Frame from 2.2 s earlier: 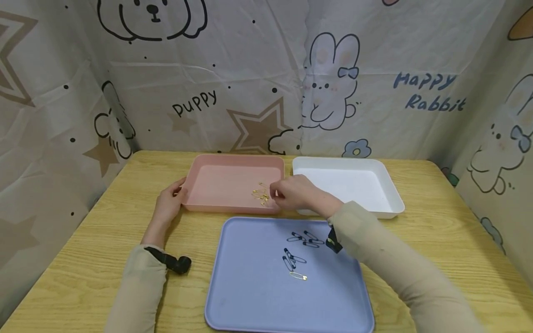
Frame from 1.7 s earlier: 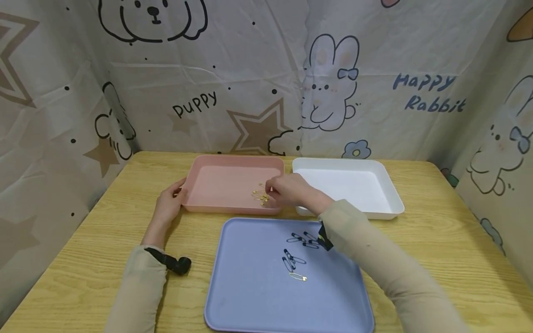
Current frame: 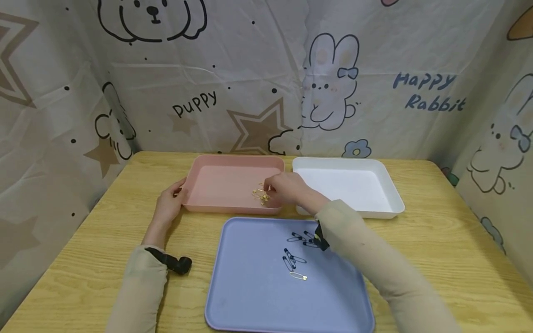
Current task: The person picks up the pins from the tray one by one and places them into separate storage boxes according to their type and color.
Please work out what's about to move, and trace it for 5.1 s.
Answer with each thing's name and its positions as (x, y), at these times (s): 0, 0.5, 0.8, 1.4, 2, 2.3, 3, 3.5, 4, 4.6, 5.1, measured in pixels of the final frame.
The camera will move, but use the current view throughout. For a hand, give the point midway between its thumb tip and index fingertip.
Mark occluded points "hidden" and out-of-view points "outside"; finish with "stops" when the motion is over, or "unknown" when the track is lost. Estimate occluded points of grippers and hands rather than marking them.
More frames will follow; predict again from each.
gold safety pin: (298, 276) (298, 276) (298, 276) (298, 276) (298, 276) (298, 276) (296, 274) (294, 273) (293, 268) (287, 232) (273, 206)
right hand: (268, 191) (275, 199) (282, 209) (293, 227) (299, 255) (299, 265) (299, 269) (298, 268) (297, 263) (288, 230) (276, 209)

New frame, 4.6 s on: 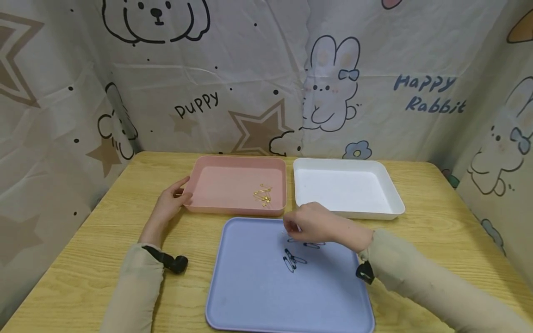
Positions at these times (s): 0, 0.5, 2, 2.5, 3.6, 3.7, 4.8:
gold safety pin: (288, 232) (275, 206) (259, 190) (262, 194) (262, 194) (262, 194) hidden
left hand: (192, 183) (192, 183) (192, 183) (192, 183) (213, 178) (222, 182) (276, 221)
right hand: (289, 230) (277, 209) (257, 188) (267, 189) (316, 190) (325, 189) (387, 192)

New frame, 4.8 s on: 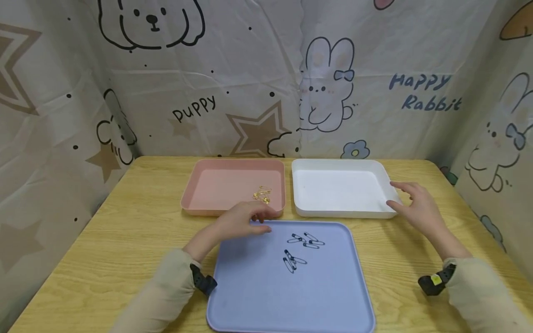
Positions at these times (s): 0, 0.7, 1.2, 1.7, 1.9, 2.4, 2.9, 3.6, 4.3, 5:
black safety pin: (288, 265) (288, 265) (288, 265) (285, 265) (285, 264) (286, 263) (286, 261) (289, 243) (298, 209) (310, 192)
left hand: (274, 222) (286, 254) (287, 264) (284, 260) (284, 260) (285, 260) (284, 259) (286, 240) (294, 207) (306, 189)

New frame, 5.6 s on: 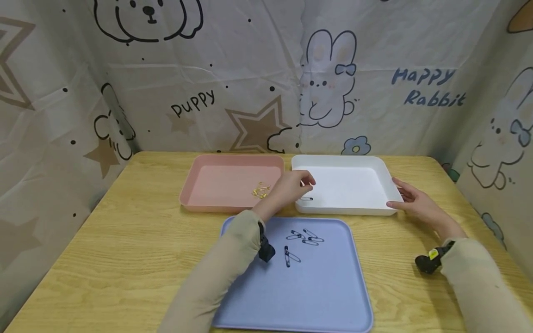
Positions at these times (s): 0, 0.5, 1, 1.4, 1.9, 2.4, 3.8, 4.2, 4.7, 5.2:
black safety pin: (297, 235) (297, 235) (297, 235) (297, 235) (298, 234) (297, 235) (314, 189) (317, 185) (311, 202) (311, 202)
left hand: (312, 186) (309, 198) (300, 217) (298, 232) (295, 234) (294, 232) (312, 189) (314, 185) (312, 181) (305, 187)

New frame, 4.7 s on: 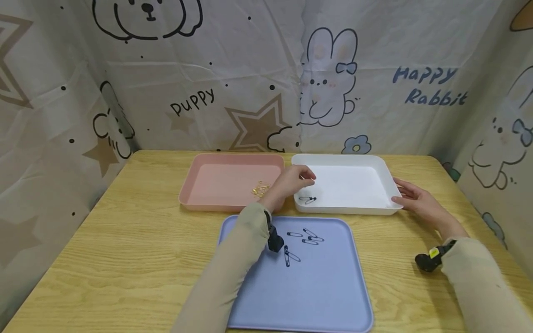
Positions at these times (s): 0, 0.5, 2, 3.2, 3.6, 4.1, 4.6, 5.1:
black safety pin: (309, 232) (309, 232) (309, 234) (316, 235) (324, 223) (328, 206) (329, 191) (322, 192)
left hand: (312, 180) (305, 186) (310, 238) (313, 233) (318, 221) (322, 204) (324, 189) (322, 185)

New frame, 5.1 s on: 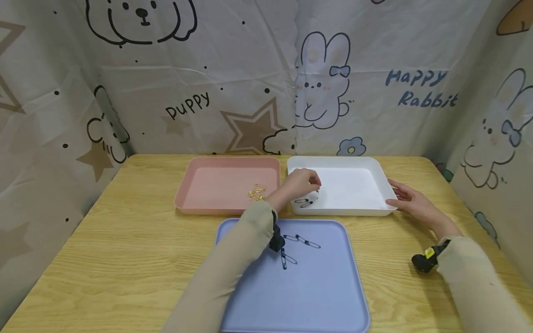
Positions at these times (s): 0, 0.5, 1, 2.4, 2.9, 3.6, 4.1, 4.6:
black safety pin: (317, 193) (303, 201) (303, 201) (303, 201) (303, 201) hidden hidden hidden
black safety pin: (312, 244) (312, 244) (312, 244) (315, 246) (317, 246) (326, 231) (326, 206) (317, 192)
left hand: (317, 187) (315, 189) (314, 197) (311, 245) (313, 243) (323, 228) (323, 204) (315, 191)

